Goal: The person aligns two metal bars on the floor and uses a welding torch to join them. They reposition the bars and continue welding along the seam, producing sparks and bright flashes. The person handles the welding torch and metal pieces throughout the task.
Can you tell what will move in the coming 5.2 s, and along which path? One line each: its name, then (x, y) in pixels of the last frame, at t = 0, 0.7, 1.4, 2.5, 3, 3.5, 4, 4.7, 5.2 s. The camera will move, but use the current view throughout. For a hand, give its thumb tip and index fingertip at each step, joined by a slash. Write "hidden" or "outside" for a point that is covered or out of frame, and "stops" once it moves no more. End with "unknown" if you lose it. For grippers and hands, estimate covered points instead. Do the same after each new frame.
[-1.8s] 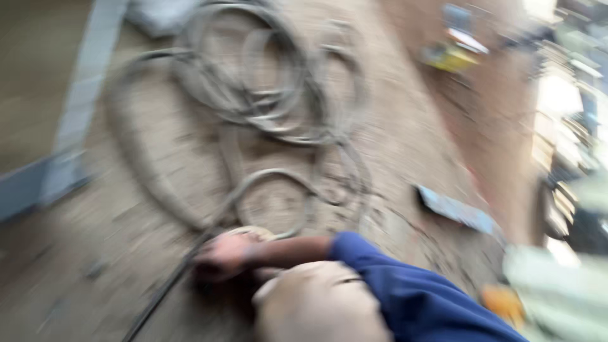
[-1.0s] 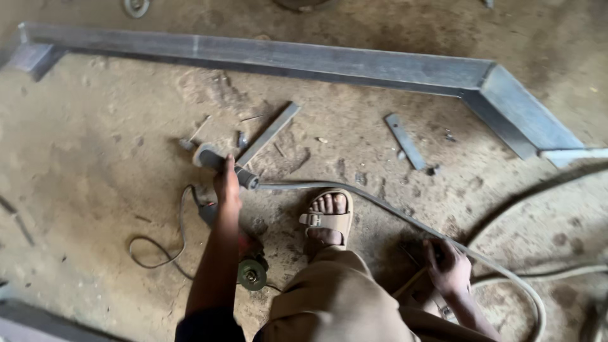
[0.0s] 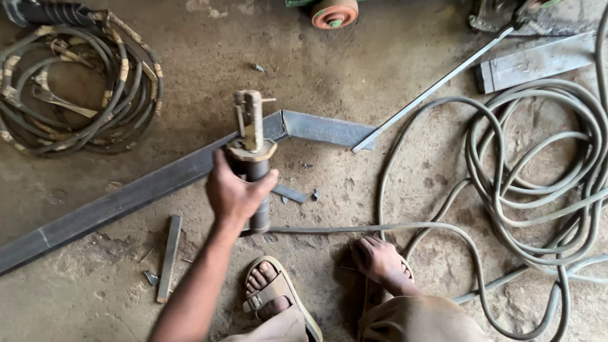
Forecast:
welding electrode holder with gray grip and tan jaws: (254, 161) (266, 153) stops
left hand: (273, 171)/(241, 153) (276, 167)/(244, 140) stops

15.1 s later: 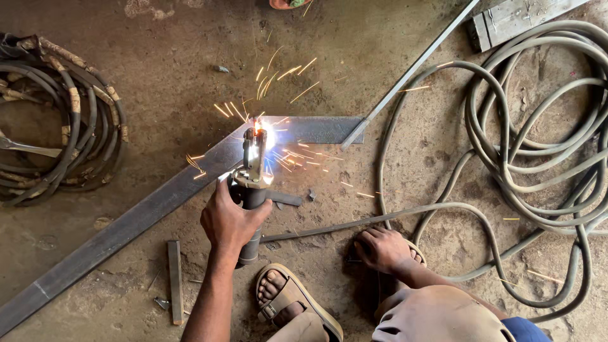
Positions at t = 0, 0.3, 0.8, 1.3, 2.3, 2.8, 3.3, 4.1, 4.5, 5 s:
welding electrode holder with gray grip and tan jaws: (253, 184) (252, 184) (252, 185) (253, 186) (256, 188) (255, 186) (238, 196) (95, 277) (69, 249) (139, 241)
left hand: (267, 201)/(235, 178) (267, 202)/(237, 179) (267, 203)/(236, 180) (268, 204)/(235, 176) (270, 206)/(240, 185) (269, 203)/(239, 180) (256, 204)/(223, 182) (119, 276)/(124, 241) (113, 237)/(95, 226) (164, 260)/(125, 247)
right hand: (357, 247)/(363, 241) (356, 246)/(363, 242) (356, 246)/(364, 242) (357, 250)/(364, 241) (356, 248)/(363, 245) (355, 247)/(362, 244) (356, 248)/(362, 244) (357, 243)/(362, 234) (358, 265)/(361, 259) (364, 271)/(367, 265)

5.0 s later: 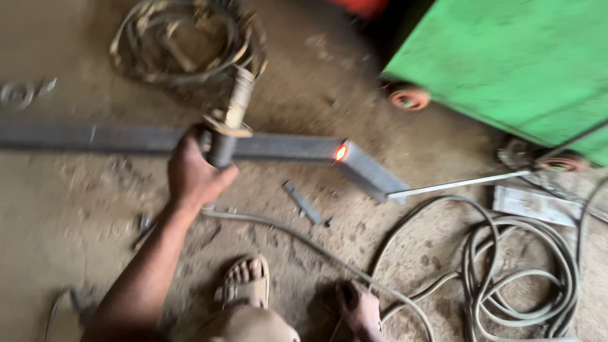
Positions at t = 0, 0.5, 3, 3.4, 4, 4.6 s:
welding electrode holder with gray grip and tan jaws: (226, 133) (227, 212) (236, 167) stops
black electrode holder with taped cable: hidden hidden outside outside (300, 76) (342, 153)
thin welding rod: hidden hidden hidden outside outside (499, 191)
left hand: (227, 162)/(206, 127) (223, 230)/(214, 204) outside outside (290, 130)/(290, 89) (307, 180)/(332, 140)
right hand: (338, 288)/(342, 285) (363, 289)/(363, 279) unknown

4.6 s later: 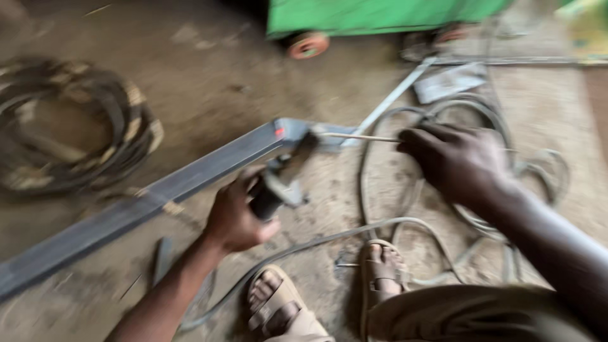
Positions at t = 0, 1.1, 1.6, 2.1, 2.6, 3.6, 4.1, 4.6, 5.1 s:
welding electrode holder with gray grip and tan jaws: (216, 244) (216, 244) (229, 237) (299, 191) (308, 209) (303, 211) (294, 216) (299, 215) (268, 200)
black electrode holder with taped cable: (280, 181) hidden hidden hidden hidden (142, 97) (142, 97) (142, 97) hidden
thin welding rod: (385, 140) (365, 161) (352, 175) (358, 148) (364, 158) (359, 163) (360, 162) (359, 166) (292, 144)
right hand: (417, 155)/(406, 146) (389, 184)/(383, 173) (367, 179)/(360, 173) (382, 155)/(376, 146) (383, 162)/(378, 155) (380, 169)/(371, 159) (379, 168)/(372, 162) (374, 171)/(366, 165) (384, 219)/(377, 210)

